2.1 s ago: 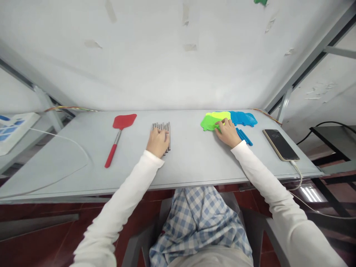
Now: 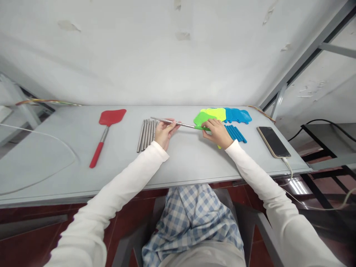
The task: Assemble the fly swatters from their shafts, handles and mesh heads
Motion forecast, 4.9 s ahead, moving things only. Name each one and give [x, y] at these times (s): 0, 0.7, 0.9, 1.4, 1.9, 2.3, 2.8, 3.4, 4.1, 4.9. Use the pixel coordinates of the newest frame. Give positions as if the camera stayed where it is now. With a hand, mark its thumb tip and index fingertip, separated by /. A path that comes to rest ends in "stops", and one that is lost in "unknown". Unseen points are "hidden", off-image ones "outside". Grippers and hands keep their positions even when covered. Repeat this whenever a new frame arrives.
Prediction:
green mesh swatter head: [202, 119] [202, 119] [202, 119] [207, 116] [210, 112] [211, 111] [210, 114] [211, 120] [208, 116] [123, 115]
green handle: [201, 128] [192, 129] [179, 143] [152, 132] hidden hidden hidden hidden [140, 137] [118, 148]
metal shaft: [172, 122] [175, 124] [172, 115] [189, 129] [185, 120] [184, 121] [185, 122] [186, 127] [178, 125] [117, 129]
left hand: [177, 122]/[173, 122] [183, 123]/[185, 126] [179, 118]/[180, 126] [181, 131]/[183, 128] [176, 126]/[177, 120] [177, 126]/[177, 120] [177, 127]/[177, 121] [177, 129]/[179, 125] [173, 127]/[174, 123] [123, 137]/[115, 129]
right hand: [204, 130]/[202, 129] [200, 126]/[195, 125] [203, 120]/[209, 114] [207, 120]/[214, 111] [213, 114]/[212, 106] [214, 113]/[214, 105] [214, 115]/[212, 107] [211, 124]/[211, 119] [209, 121]/[210, 112] [210, 124]/[209, 123]

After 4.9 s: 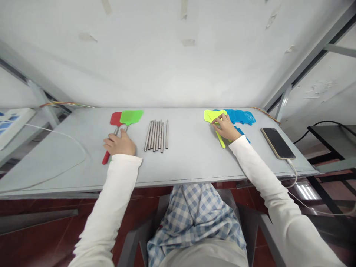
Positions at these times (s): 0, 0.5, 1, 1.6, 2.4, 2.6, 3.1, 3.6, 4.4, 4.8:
green handle: [127, 147] [115, 152] stops
yellow mesh swatter head: [212, 115] [212, 115] [212, 115] [212, 115] [212, 115] [213, 116] [218, 107] [220, 106] [218, 108] [217, 111]
yellow handle: [220, 139] [221, 141] [216, 141] [208, 130] [192, 143] [179, 145] hidden hidden hidden [160, 140]
metal shaft: [167, 134] [167, 129] [188, 129] [184, 127] [179, 121] [177, 118] [191, 120] [199, 126] [196, 124] [194, 125]
left hand: [131, 136]/[124, 130] [169, 135]/[166, 133] [190, 129]/[187, 130] [188, 126]/[184, 126] [187, 121]/[189, 127] [177, 114]/[187, 121] [187, 127]/[188, 123] [191, 132]/[194, 125] [189, 130]/[192, 124] [188, 130]/[191, 126]
right hand: [213, 125]/[212, 124] [211, 131]/[216, 132] [207, 142]/[209, 136] [204, 132]/[205, 131] [212, 121]/[213, 116] [214, 126]/[219, 117] [224, 110]/[222, 114] [214, 117]/[215, 111] [212, 119]/[212, 113] [210, 121]/[208, 115]

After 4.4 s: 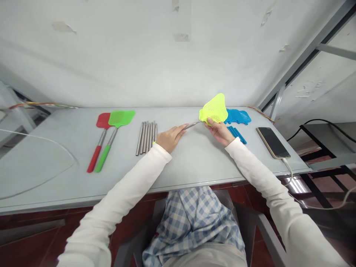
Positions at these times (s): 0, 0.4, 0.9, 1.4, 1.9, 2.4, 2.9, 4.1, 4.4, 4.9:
yellow mesh swatter head: [215, 109] [214, 112] [212, 115] [206, 120] [132, 114] [128, 117] stops
yellow handle: hidden [153, 143] [150, 143] [140, 149] [97, 171] [114, 157] stops
metal shaft: [191, 125] [190, 126] [189, 127] [182, 132] [119, 133] [121, 136] stops
yellow handle: hidden hidden hidden hidden [221, 129] [216, 131] [211, 133] [201, 128] stops
metal shaft: hidden hidden hidden hidden [156, 139] [156, 139] [164, 130] [175, 127] stops
left hand: [185, 132]/[187, 125] [184, 131]/[187, 127] [182, 132]/[184, 127] [175, 137]/[177, 132] [118, 146]/[118, 132] [149, 140]/[150, 136] [166, 139]/[166, 135] [172, 125]/[171, 125] [172, 125]/[171, 124] [174, 124]/[172, 124]
right hand: [209, 119]/[208, 113] [206, 121]/[204, 115] [217, 114]/[213, 110] [209, 120]/[204, 119] [204, 126]/[200, 125] [217, 127]/[217, 127] [204, 133]/[202, 125] [208, 130]/[204, 129] stops

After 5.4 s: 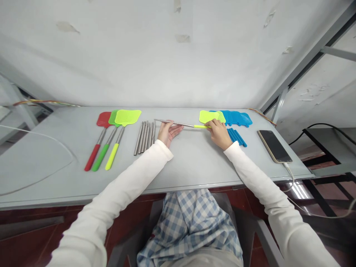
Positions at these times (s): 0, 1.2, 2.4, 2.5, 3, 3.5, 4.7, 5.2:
yellow mesh swatter head: [209, 116] [209, 120] [201, 130] [200, 131] [210, 115] [220, 109] [215, 112] [212, 118]
yellow handle: [202, 126] [179, 133] [177, 130] [177, 130] [181, 134] [182, 134] hidden [147, 143]
metal shaft: [175, 123] [167, 110] [192, 120] [191, 120] [199, 126] [196, 126] [190, 126] [188, 129]
left hand: [174, 122]/[171, 122] [170, 113]/[175, 113] [184, 128]/[183, 127] [184, 128]/[182, 127] [188, 134]/[188, 132] [187, 132]/[185, 132] [180, 132]/[180, 129] [178, 134]/[180, 129]
right hand: [209, 128]/[205, 127] [202, 131]/[207, 127] [198, 144]/[202, 129] [197, 144]/[201, 129] [220, 114]/[215, 116] [213, 118]/[215, 117] [221, 113]/[216, 111] [217, 118]/[214, 115]

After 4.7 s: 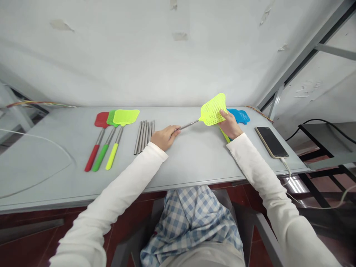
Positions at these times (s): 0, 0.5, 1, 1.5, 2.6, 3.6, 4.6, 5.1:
yellow mesh swatter head: [214, 110] [211, 116] [207, 119] [128, 101] [134, 116] stops
yellow handle: hidden [147, 142] [143, 145] hidden [119, 156] stops
metal shaft: [189, 125] [188, 127] [183, 130] [123, 122] [127, 135] stops
yellow mesh swatter head: [217, 115] [217, 115] [217, 115] [217, 115] [217, 115] [217, 115] [210, 117] [208, 112]
yellow handle: [225, 135] [225, 135] [225, 135] [225, 135] [217, 137] [204, 131] [194, 136] [186, 136]
metal shaft: hidden hidden hidden [153, 136] [157, 126] [175, 123] [173, 122] [187, 113]
left hand: [179, 131]/[179, 128] [177, 132]/[179, 128] [176, 135]/[178, 131] [126, 141]/[120, 125] [164, 135]/[161, 129] [180, 125]/[178, 121] [184, 123]/[184, 125] [185, 123]/[188, 121]
right hand: [219, 111]/[214, 108] [216, 115]/[212, 113] [212, 119]/[207, 118] [214, 119]/[210, 120] [212, 132]/[205, 129] [201, 131]/[199, 130] [208, 122]/[210, 115] [213, 116]/[213, 118]

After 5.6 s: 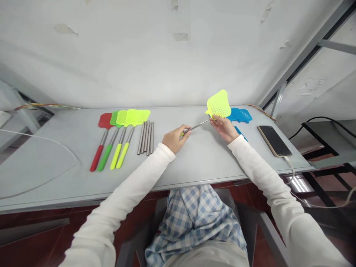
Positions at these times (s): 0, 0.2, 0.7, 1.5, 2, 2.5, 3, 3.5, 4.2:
yellow mesh swatter head: [219, 105] [218, 105] [216, 106] [217, 109] [217, 111] [214, 116] [130, 88] [145, 96] [162, 105]
yellow handle: [182, 134] [180, 132] [179, 133] [163, 135] [151, 137] [148, 137] hidden hidden [160, 149]
metal shaft: [199, 125] [196, 122] [195, 122] [193, 124] [191, 122] [189, 125] [132, 117] [145, 121] [161, 125]
bunch of metal shafts: [146, 138] [146, 138] [146, 138] [146, 138] [146, 138] [146, 138] [146, 138] [146, 138] [195, 133]
left hand: [189, 132]/[190, 130] [188, 130]/[187, 128] [187, 130]/[187, 127] [185, 130]/[187, 126] [181, 128]/[182, 123] [181, 129]/[182, 125] [138, 123]/[137, 121] unknown
right hand: [213, 116]/[214, 115] [213, 116]/[214, 116] [212, 117]/[212, 115] [210, 122]/[209, 117] [221, 112]/[219, 109] [215, 118]/[214, 115] [211, 119]/[210, 114] [210, 123]/[206, 119] [200, 130]/[196, 124]

